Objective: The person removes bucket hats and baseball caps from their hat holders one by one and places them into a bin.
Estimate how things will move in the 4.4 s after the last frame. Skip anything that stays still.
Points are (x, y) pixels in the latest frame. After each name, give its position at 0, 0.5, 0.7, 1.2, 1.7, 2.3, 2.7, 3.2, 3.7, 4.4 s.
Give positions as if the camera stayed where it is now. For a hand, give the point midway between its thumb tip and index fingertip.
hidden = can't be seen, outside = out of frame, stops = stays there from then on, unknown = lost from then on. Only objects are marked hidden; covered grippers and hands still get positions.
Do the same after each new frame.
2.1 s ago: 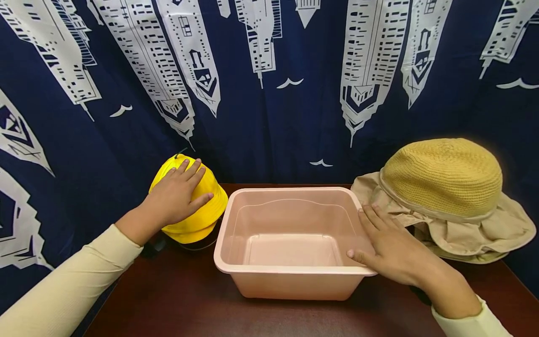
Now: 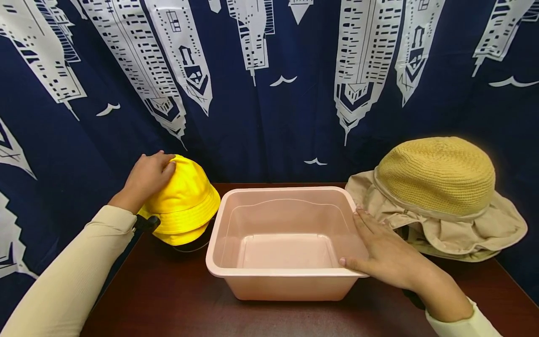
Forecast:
yellow bucket hat with green sprout: (181, 195) (177, 184) (180, 182) (197, 170) (240, 174) (284, 216) (288, 230) (291, 240) (289, 249) (287, 245)
left hand: (180, 159) (174, 147) (179, 144) (197, 127) (237, 125) (293, 174) (304, 202) (303, 217) (301, 232) (271, 194)

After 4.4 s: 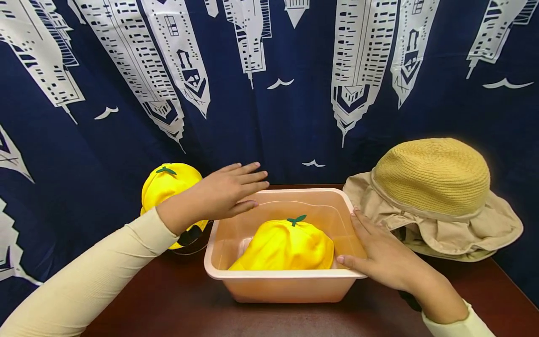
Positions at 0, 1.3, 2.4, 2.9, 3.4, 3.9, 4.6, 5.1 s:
yellow bucket hat with green sprout: (172, 192) (172, 192) (170, 204) (172, 202) (175, 202) (177, 202) (173, 195) (174, 193)
left hand: (268, 196) (177, 162) (178, 164) (179, 163) (177, 160) (175, 158) (166, 151) (160, 148)

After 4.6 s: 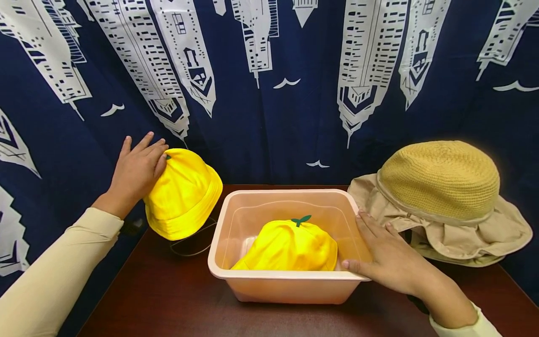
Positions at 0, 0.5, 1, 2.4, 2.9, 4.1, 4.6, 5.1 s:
yellow bucket hat with green sprout: (182, 194) (182, 192) (185, 188) (172, 189) (167, 189) (167, 199) (163, 205) (166, 214)
left hand: (172, 149) (166, 147) (163, 143) (147, 145) (138, 145) (138, 205) (139, 217) (138, 187)

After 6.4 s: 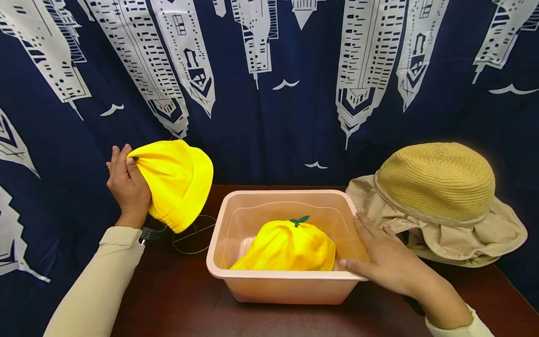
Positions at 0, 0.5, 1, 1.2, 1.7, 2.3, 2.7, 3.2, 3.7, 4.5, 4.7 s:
yellow bucket hat with green sprout: (175, 183) (161, 187) (166, 187) (179, 181) (191, 168) (163, 142) (172, 128) (249, 165) (285, 229) (291, 249) (288, 246)
left hand: (136, 151) (115, 162) (133, 152) (163, 145) (193, 123) (134, 85) (139, 66) (240, 110) (305, 185) (298, 231) (291, 222)

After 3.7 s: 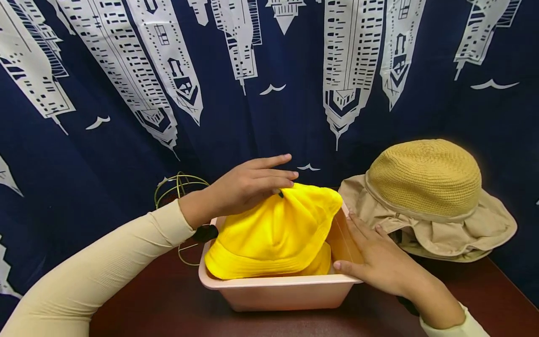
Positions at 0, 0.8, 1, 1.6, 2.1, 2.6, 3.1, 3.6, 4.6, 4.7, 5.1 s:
yellow bucket hat with green sprout: (274, 234) (283, 253) (280, 250) stops
straw hat with beige ruffled brim: (426, 193) (426, 193) (426, 193) (426, 193) (426, 193) (426, 193) (426, 193) (426, 193) (415, 201) stops
left hand: (291, 189) (289, 235) (281, 226) (233, 255) stops

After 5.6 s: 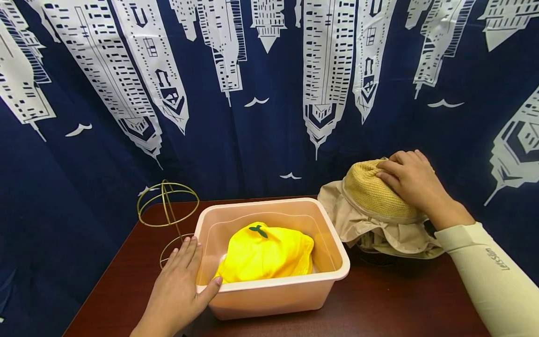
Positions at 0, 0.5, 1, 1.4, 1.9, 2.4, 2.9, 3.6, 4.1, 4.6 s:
straw hat with beige ruffled brim: (383, 202) (382, 192) (377, 179) (358, 176) (314, 181) (270, 215) (259, 222) (258, 229) (264, 227) (261, 232)
right hand: (384, 172) (390, 157) (389, 138) (371, 134) (327, 136) (268, 178) (245, 208) (240, 238) (266, 201) (249, 228)

